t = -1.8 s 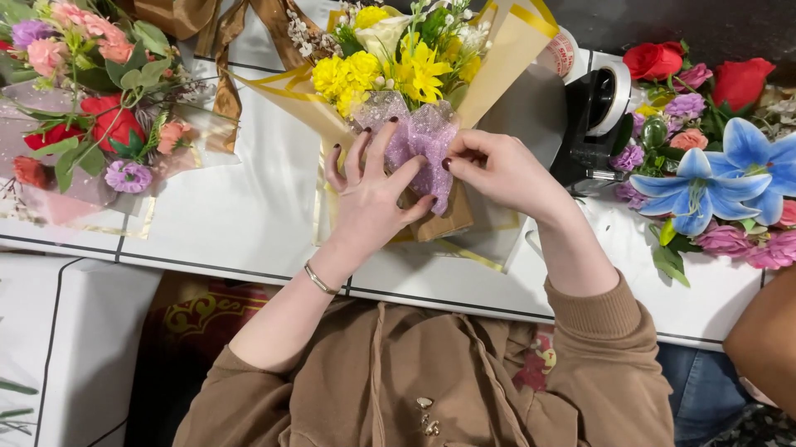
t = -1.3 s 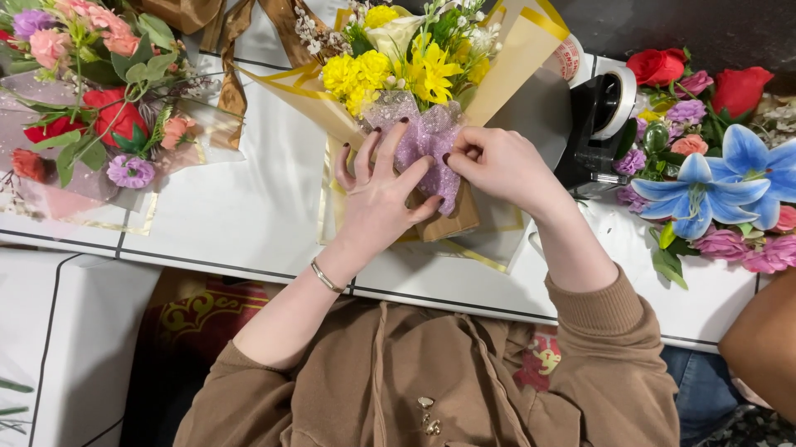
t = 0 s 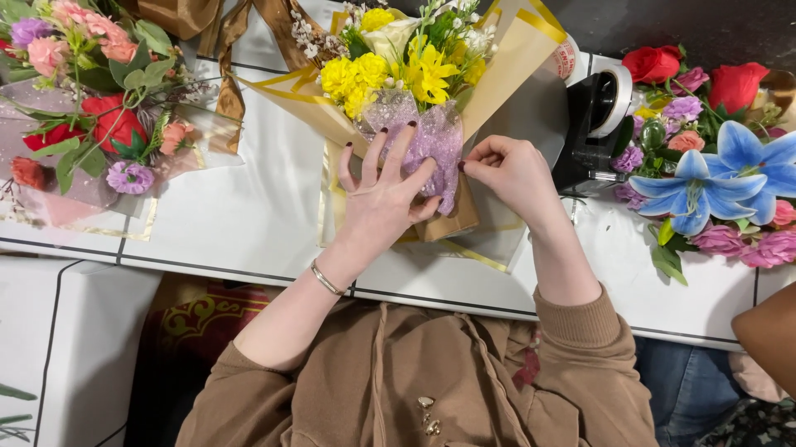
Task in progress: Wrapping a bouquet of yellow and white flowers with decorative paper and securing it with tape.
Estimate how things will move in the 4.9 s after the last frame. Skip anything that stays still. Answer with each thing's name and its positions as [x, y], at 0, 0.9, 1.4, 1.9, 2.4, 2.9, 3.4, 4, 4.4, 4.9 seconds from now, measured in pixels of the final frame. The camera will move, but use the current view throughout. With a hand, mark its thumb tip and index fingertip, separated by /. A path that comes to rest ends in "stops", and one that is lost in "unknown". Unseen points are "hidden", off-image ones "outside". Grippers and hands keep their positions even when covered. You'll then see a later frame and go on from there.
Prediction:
left hand: [438, 193]/[427, 164] [438, 194]/[429, 166] [437, 194]/[427, 163] [438, 196]/[428, 164] [439, 195]/[426, 162] [442, 210]/[427, 164] [440, 209]/[426, 163] [438, 189]/[429, 164] [436, 191]/[429, 166] [426, 195]/[433, 170]
right hand: [466, 169]/[471, 167] [614, 156]/[608, 164] [622, 201]/[623, 199] [595, 198]/[596, 196] [606, 203]/[606, 199] [464, 198]/[460, 199] [447, 193]/[453, 198] [446, 194]/[464, 198] [454, 198]/[472, 180] [632, 163]/[627, 157]

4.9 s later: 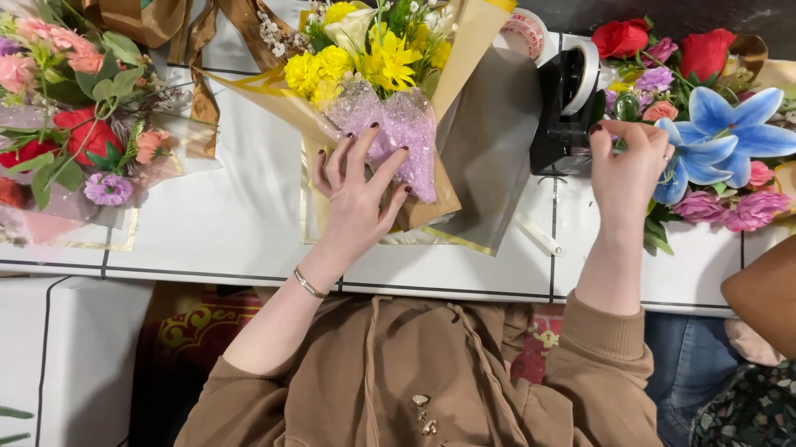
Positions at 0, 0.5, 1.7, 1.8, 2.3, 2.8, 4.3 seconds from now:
left hand: [400, 182]/[404, 157] [425, 231]/[413, 213] [412, 235]/[416, 225] [408, 234]/[413, 224] [394, 201]/[408, 194] [388, 210]/[386, 215] [379, 176]/[376, 183]
right hand: [604, 136]/[599, 130] [606, 129]/[613, 153] [562, 182]/[566, 184] [562, 186]/[564, 187] [463, 199]/[458, 195] [423, 214]/[416, 202] [405, 174]/[427, 154]

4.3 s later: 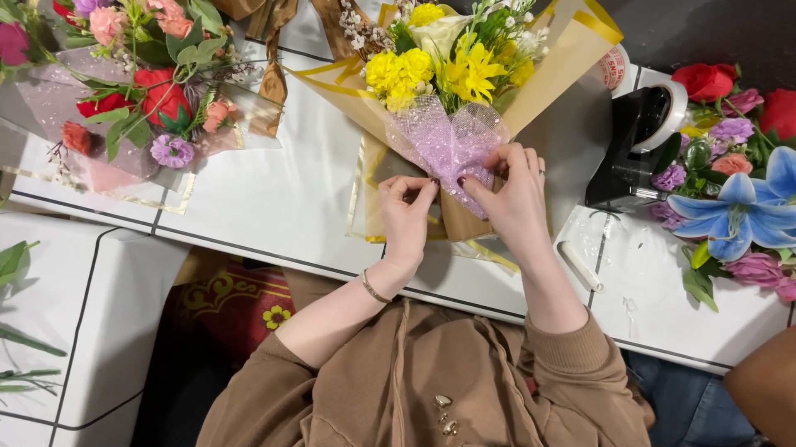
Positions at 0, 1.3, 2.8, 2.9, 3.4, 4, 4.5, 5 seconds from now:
yellow and white bouquet in tan paper and purple mesh: [448, 102] [464, 91] [437, 111] [405, 104] [278, 68] [278, 79] stops
gray wrapping sheet with gold border: [562, 149] [562, 149] [562, 149] [562, 149] [505, 139] [504, 169] [522, 215] [476, 183]
small white paper cutter: [580, 266] [580, 266] [580, 266] [580, 266] [580, 266] hidden hidden [614, 251]
left hand: [435, 181]/[430, 187] [439, 192]/[418, 151] [459, 222]/[402, 160] [426, 215]/[379, 155] [301, 165]/[283, 145] [381, 182]/[351, 127] [445, 181]/[444, 144] [434, 204]/[445, 194]
right hand: [464, 184]/[490, 168] [473, 185]/[499, 139] [449, 206]/[495, 146] [451, 213]/[474, 141] [466, 225]/[467, 216] [643, 266]/[631, 274] [598, 210]/[604, 191] [604, 252]/[618, 236]

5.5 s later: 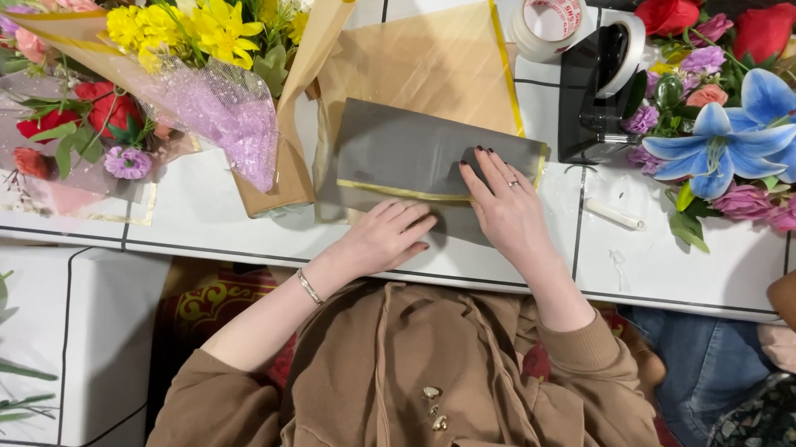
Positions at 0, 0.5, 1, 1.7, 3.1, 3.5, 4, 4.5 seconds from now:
gray wrapping sheet with gold border: [435, 159] [428, 172] [434, 177] [461, 174] [438, 125] [429, 128] [447, 130] [449, 130]
left hand: [429, 243]/[434, 220] [438, 253]/[431, 229] [356, 189]/[366, 199] [416, 205]/[418, 230] [452, 217]/[445, 224] [434, 221]/[425, 248] [407, 218]/[400, 242] [400, 210]/[392, 236]
right hand: [474, 191]/[463, 168] [461, 223]/[443, 198] [467, 223]/[444, 206] [441, 212]/[439, 200] [454, 210]/[452, 210] [457, 209]/[456, 205] [545, 198]/[545, 192] [577, 215]/[572, 220]

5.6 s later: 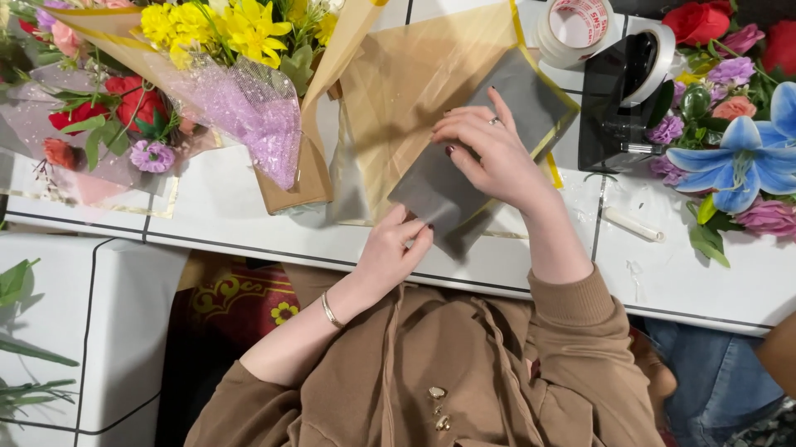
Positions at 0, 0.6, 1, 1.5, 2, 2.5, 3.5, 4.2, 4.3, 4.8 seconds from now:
gray wrapping sheet with gold border: [479, 151] [479, 158] [483, 140] [486, 133] [484, 139] [485, 141] [487, 163] [497, 156] stops
left hand: [427, 227]/[413, 248] [401, 199]/[415, 205] [413, 188]/[422, 200] [432, 200]/[426, 215] [431, 202]/[426, 221] [441, 207]/[429, 225] [390, 197]/[369, 215] [421, 197]/[416, 220] [428, 200]/[423, 220] [438, 208]/[431, 219]
right hand: [449, 146]/[436, 142] [447, 149]/[443, 152] [436, 181]/[435, 180] [451, 188]/[445, 194] [455, 194]/[449, 194] [459, 193]/[454, 201] [629, 216]/[621, 216] [463, 206]/[456, 203] [451, 199]/[447, 196] [454, 196]/[453, 194]

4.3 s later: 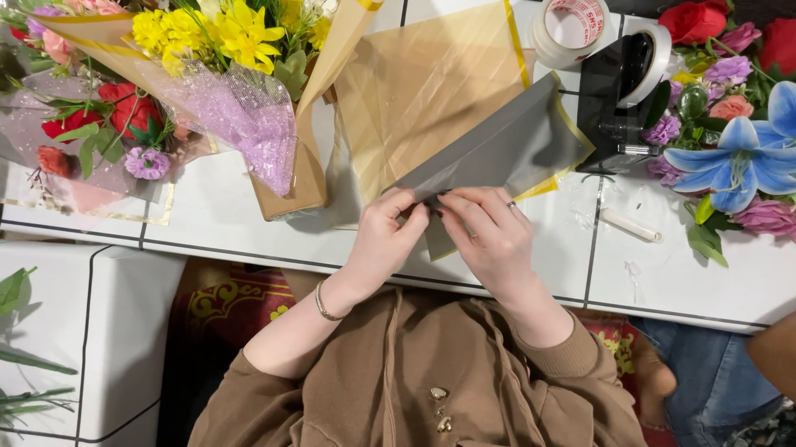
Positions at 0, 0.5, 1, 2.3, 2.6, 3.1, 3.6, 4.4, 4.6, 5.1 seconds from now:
gray wrapping sheet with gold border: [494, 159] [498, 155] [498, 150] [467, 166] [451, 160] [447, 178] [440, 194] [430, 198] [426, 208] [444, 198]
left hand: [425, 204]/[420, 224] [434, 212]/[428, 223] [428, 208]/[419, 224] [394, 178]/[409, 170] [435, 147]/[431, 128] [479, 159]/[464, 174] [461, 183]/[453, 170] [459, 169]/[446, 168] [465, 170]/[451, 173] [476, 176]/[455, 195]
right hand: [448, 203]/[443, 200] [450, 200]/[450, 198] [463, 197]/[456, 195] [530, 131]/[530, 129] [504, 165]/[528, 144] [511, 147]/[552, 79] [506, 133]/[507, 140] [508, 159]/[504, 159] [486, 171]/[484, 170] [485, 174]/[486, 184]

